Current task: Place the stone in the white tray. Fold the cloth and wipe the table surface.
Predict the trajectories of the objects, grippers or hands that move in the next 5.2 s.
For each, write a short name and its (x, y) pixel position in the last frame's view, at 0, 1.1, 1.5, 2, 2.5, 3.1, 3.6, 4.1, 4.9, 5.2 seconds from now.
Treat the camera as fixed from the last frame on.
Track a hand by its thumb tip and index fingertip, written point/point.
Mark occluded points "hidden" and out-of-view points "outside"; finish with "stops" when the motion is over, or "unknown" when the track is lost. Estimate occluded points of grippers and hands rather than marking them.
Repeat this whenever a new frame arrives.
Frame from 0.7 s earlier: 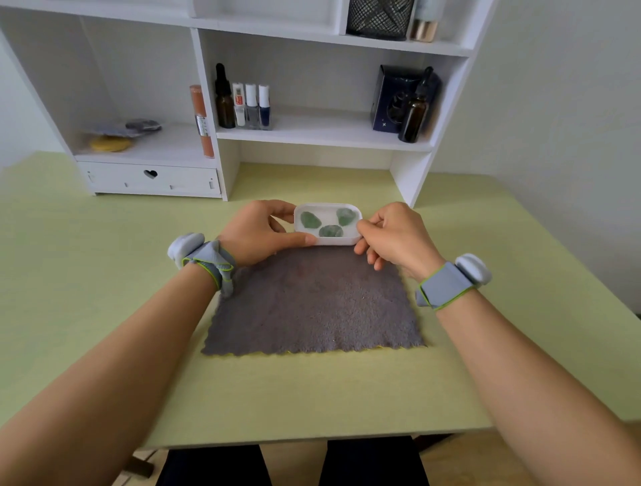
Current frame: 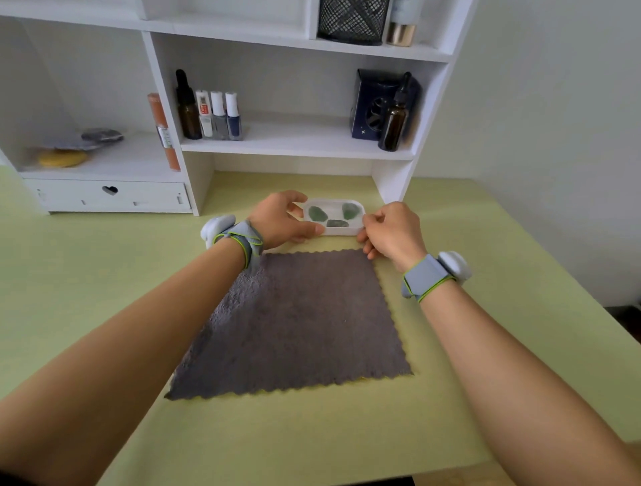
white tray with green stones: (334, 216) (363, 200) stops
gray and yellow cloth: (295, 319) (295, 319) (295, 319) (295, 319) (292, 310) (289, 275) (296, 310) (303, 305) (258, 313) (233, 315)
left hand: (320, 229)/(307, 201) (355, 207)/(337, 183) (351, 211)/(328, 187) (289, 242)/(282, 231) (234, 266)/(227, 256) (224, 232)/(222, 220) (225, 313)/(223, 304) (239, 283)/(250, 265) (192, 275)/(206, 243) (150, 284)/(175, 249)
right hand: (372, 219)/(364, 236) (384, 226)/(373, 237) (381, 225)/(368, 236) (346, 252)/(350, 247) (348, 262)/(356, 257) (371, 220)/(363, 222) (379, 286)/(371, 302) (362, 270)/(371, 264) (251, 257)/(251, 266) (201, 260)/(208, 273)

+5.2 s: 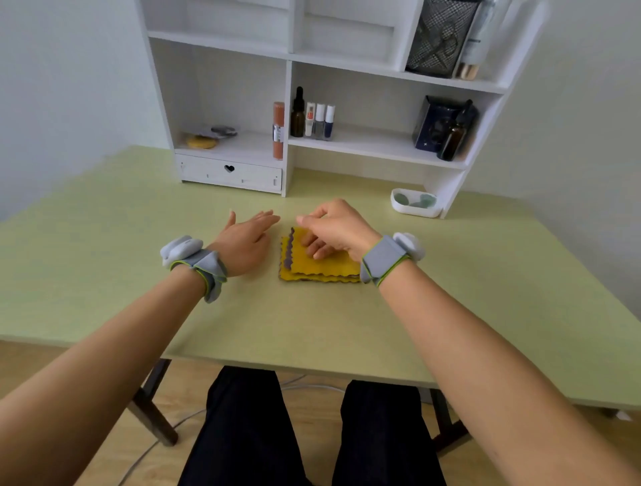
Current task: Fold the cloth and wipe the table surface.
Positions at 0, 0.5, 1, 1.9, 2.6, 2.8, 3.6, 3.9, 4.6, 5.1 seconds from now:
gray and yellow cloth: (319, 263) (316, 263) (331, 264) (392, 264) (374, 290) (410, 280) (477, 235) (470, 220) (474, 218) (473, 215)
left hand: (260, 233)/(277, 213) (267, 230)/(283, 214) (274, 231)/(287, 216) (290, 233)/(298, 224) (308, 231)/(325, 213) (337, 235)/(349, 219) (383, 244)/(379, 225) stops
right hand: (300, 220)/(305, 229) (314, 262)/(298, 246) (335, 270)/(320, 244) (382, 268)/(382, 244) (366, 299)/(355, 268) (404, 286)/(396, 257) (464, 235)/(463, 221) (461, 221)/(457, 208) (457, 236)/(464, 220) (462, 240)/(468, 225)

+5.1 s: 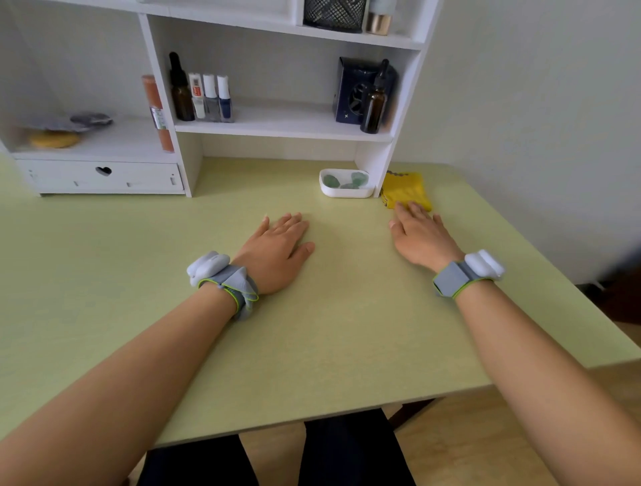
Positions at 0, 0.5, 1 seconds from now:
gray and yellow cloth: (405, 190) (399, 180) (398, 179)
right hand: (396, 219)/(401, 201) (390, 206)/(390, 191) (390, 203)/(392, 190)

